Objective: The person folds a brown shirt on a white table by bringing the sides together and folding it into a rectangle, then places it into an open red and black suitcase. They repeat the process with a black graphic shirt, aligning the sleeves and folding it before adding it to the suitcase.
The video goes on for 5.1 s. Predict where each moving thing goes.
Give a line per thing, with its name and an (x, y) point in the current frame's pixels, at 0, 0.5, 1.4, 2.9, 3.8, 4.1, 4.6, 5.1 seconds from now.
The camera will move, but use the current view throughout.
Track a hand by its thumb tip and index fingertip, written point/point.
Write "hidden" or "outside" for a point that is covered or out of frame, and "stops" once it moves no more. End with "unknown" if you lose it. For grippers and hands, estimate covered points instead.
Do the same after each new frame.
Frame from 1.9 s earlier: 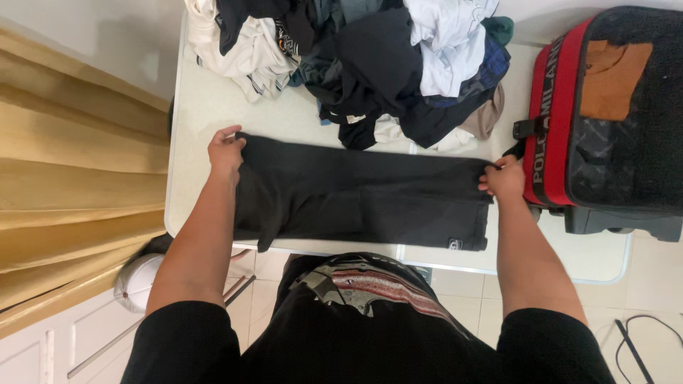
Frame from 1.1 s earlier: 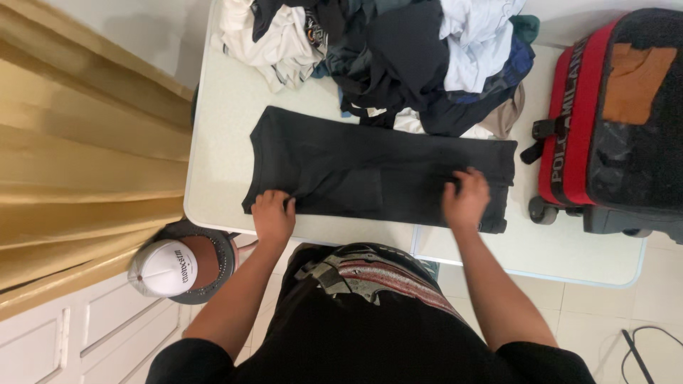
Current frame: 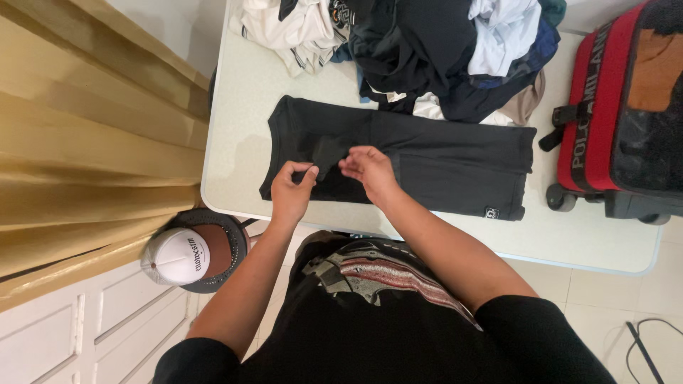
left hand: (315, 168)/(311, 170) (310, 156)/(309, 154) (279, 143)/(296, 120) (324, 120)/(330, 111) (364, 152)/(354, 115) (357, 141)/(353, 117) (363, 147)/(354, 114) (364, 152)/(356, 115)
right hand: (355, 153)/(353, 152) (328, 185)/(328, 170) (329, 192)/(326, 186) (375, 169)/(382, 160) (379, 198)/(376, 193) (380, 190)/(375, 184) (385, 195)/(388, 188) (447, 174)/(450, 168)

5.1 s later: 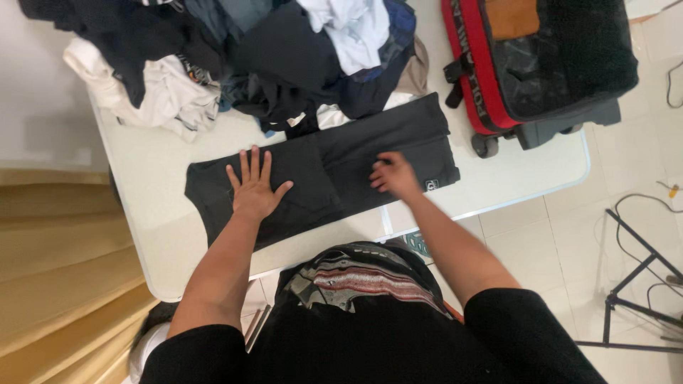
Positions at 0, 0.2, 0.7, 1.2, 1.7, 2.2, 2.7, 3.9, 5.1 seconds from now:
left hand: (291, 183)/(268, 152) (294, 182)/(271, 150) (322, 204)/(305, 182) (331, 220)/(310, 195) (333, 233)/(313, 201) (326, 232)/(316, 206) (327, 236)/(315, 205) stops
right hand: (379, 164)/(380, 156) (456, 155)/(468, 149) (423, 166)/(430, 139) (428, 162)/(428, 137) (436, 170)/(440, 148) (428, 137)/(444, 135) (426, 150)/(430, 158) (433, 142)/(427, 154) (427, 176)/(433, 160)

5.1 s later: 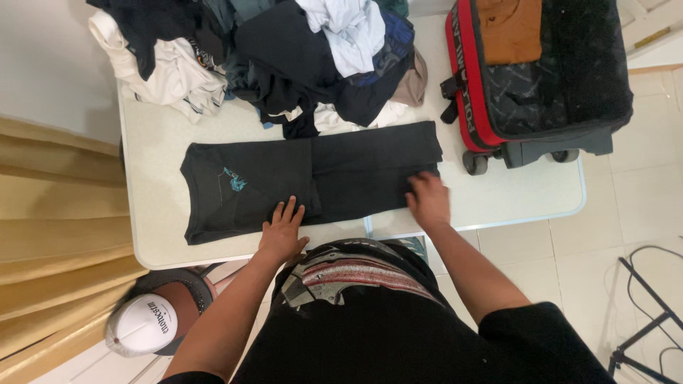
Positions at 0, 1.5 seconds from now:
right hand: (412, 193)/(418, 178) (436, 156)/(441, 173)

